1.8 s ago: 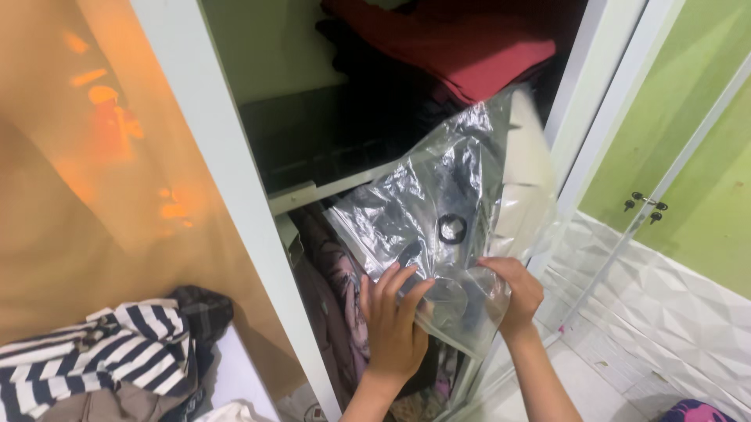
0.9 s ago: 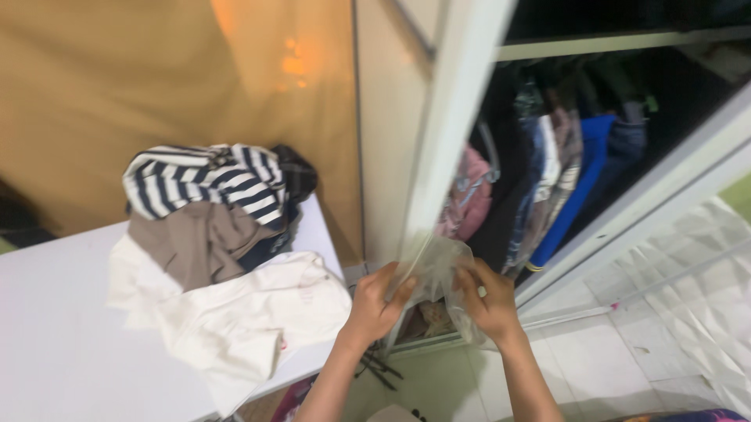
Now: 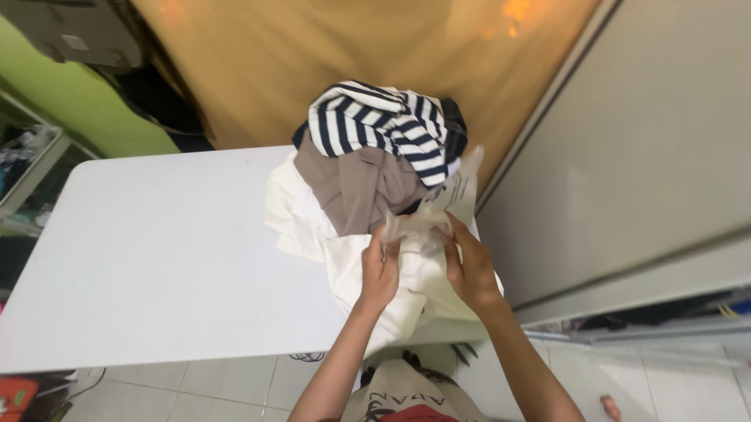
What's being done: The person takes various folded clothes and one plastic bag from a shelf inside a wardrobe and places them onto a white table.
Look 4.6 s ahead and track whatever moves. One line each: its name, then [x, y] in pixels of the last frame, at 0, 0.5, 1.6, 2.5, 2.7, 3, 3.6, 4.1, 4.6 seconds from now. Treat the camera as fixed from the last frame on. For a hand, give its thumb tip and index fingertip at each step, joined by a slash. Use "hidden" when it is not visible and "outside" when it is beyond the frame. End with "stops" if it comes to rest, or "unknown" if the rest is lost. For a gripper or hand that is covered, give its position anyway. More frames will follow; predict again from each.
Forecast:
clear plastic bag: [437, 213] [336, 156] [285, 163] [238, 183] stops
left hand: [395, 237]/[401, 217] [343, 225]/[341, 190] [266, 205]/[257, 184] [276, 225]/[254, 227] [310, 216]/[293, 204] [378, 222]/[357, 197] [548, 273]/[551, 241] [684, 355]/[721, 340] outside
right hand: [447, 240]/[445, 210] [370, 211]/[357, 179] [288, 209]/[283, 190] [302, 230]/[294, 207] [325, 230]/[319, 205] [398, 246]/[406, 218] [593, 290]/[627, 280] outside outside

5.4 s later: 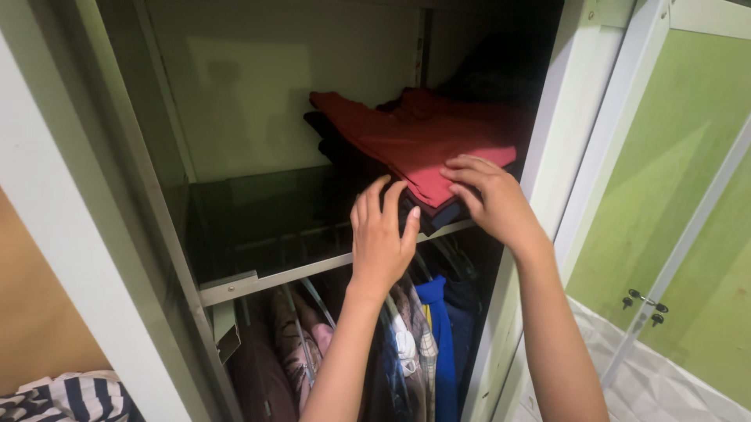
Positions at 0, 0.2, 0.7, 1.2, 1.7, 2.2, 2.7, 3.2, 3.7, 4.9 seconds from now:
coral red shirt: [422, 141] [426, 136] [423, 162] [406, 222] [360, 309] outside outside outside outside outside
left hand: [417, 212]/[402, 182] [421, 212]/[404, 181] [400, 235]/[393, 218] [386, 338]/[379, 330] outside outside outside outside outside outside
right hand: [451, 188]/[446, 169] [455, 167]/[458, 168] [439, 234]/[436, 233] [432, 311]/[429, 293] [379, 418]/[379, 403] outside outside outside outside outside

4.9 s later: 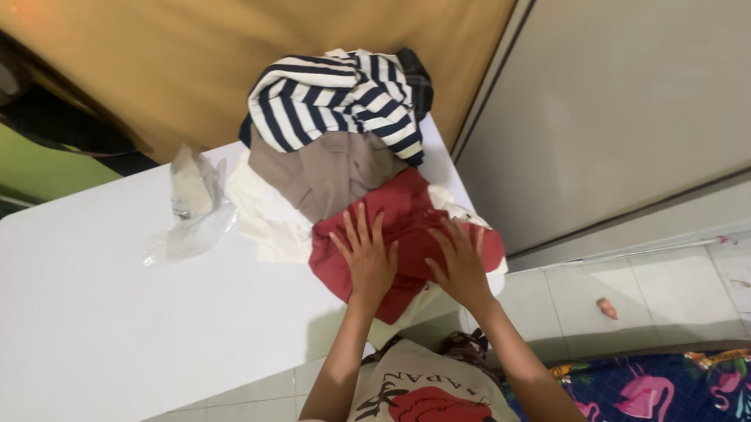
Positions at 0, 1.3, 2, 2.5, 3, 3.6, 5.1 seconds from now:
coral red shirt: [401, 244] [350, 237] stops
left hand: [396, 243]/[380, 212] [748, 285]/outside outside outside outside outside outside
right hand: [428, 259]/[433, 230] outside outside outside outside outside outside

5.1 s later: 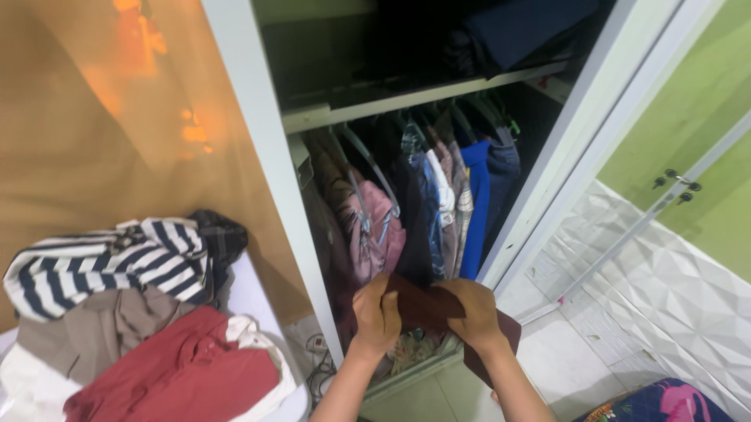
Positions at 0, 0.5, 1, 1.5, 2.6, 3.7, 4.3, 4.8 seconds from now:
maroon shirt: [425, 311] [361, 363] [243, 376] [143, 364] [204, 347] [171, 355] stops
left hand: [391, 289]/[388, 279] [334, 302]/[332, 297] [225, 327]/[210, 301] [139, 338]/[132, 303] [186, 372]/[167, 350] [271, 334]/[250, 298] [365, 317]/[349, 285] [407, 315]/[412, 292]
right hand: [445, 303]/[438, 285] [401, 325]/[394, 309] [303, 322]/[305, 317] [191, 320]/[203, 292] [193, 382]/[189, 341] [292, 328]/[302, 306] [379, 297]/[392, 276] [433, 259]/[445, 241]

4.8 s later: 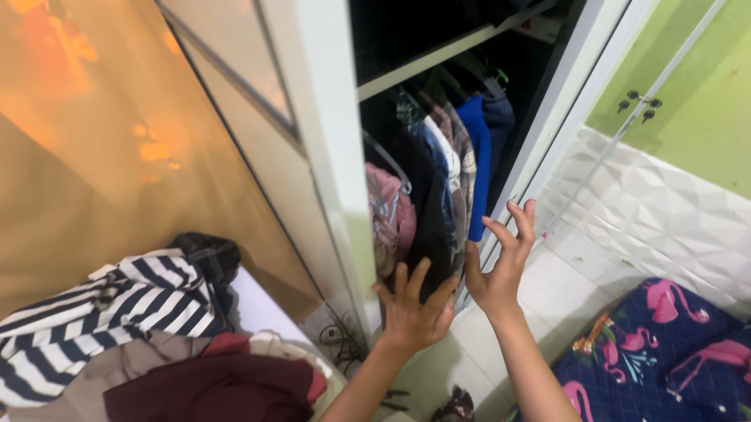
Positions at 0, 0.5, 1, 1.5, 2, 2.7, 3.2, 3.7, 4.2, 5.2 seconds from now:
navy shirt with white lettering: hidden outside outside outside outside [472, 85] [450, 184] [440, 339] [402, 355] [230, 376]
left hand: [451, 299]/[454, 277] [517, 146]/[513, 116] [530, 11]/outside [538, 2]/outside [544, 52]/[524, 43] [492, 207]/[482, 192] [418, 289]/[414, 270] [394, 295]/[396, 294] [326, 305]/[334, 303] [124, 366]/[85, 352]
right hand: [471, 240]/[486, 221] [544, 112]/[555, 88] outside outside [558, 44]/[566, 43] [534, 138]/[541, 116] [479, 246]/[481, 226] [454, 300]/[456, 281] [415, 318]/[411, 299] [183, 412]/[169, 371]

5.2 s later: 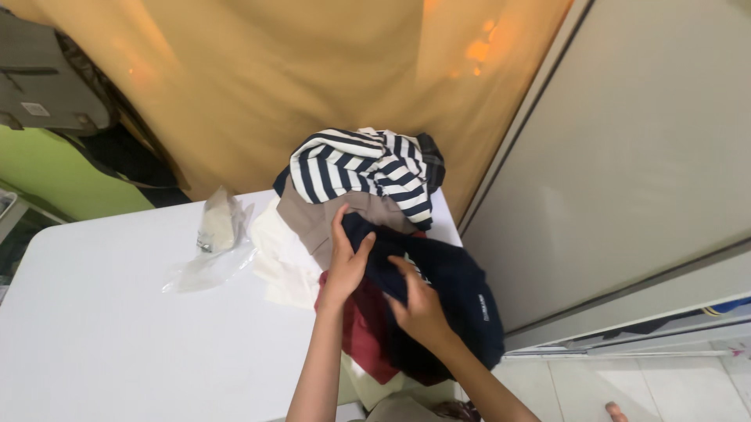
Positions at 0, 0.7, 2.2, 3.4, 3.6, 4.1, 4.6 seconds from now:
navy shirt with white lettering: [434, 293] [414, 301] [432, 282] [432, 282] [432, 282] hidden hidden
left hand: [370, 233]/[347, 204] [390, 281]/[378, 256] [628, 329]/[621, 284] outside outside outside outside
right hand: [388, 295]/[395, 258] [407, 302]/[422, 269] [658, 348]/[701, 350] outside outside outside outside

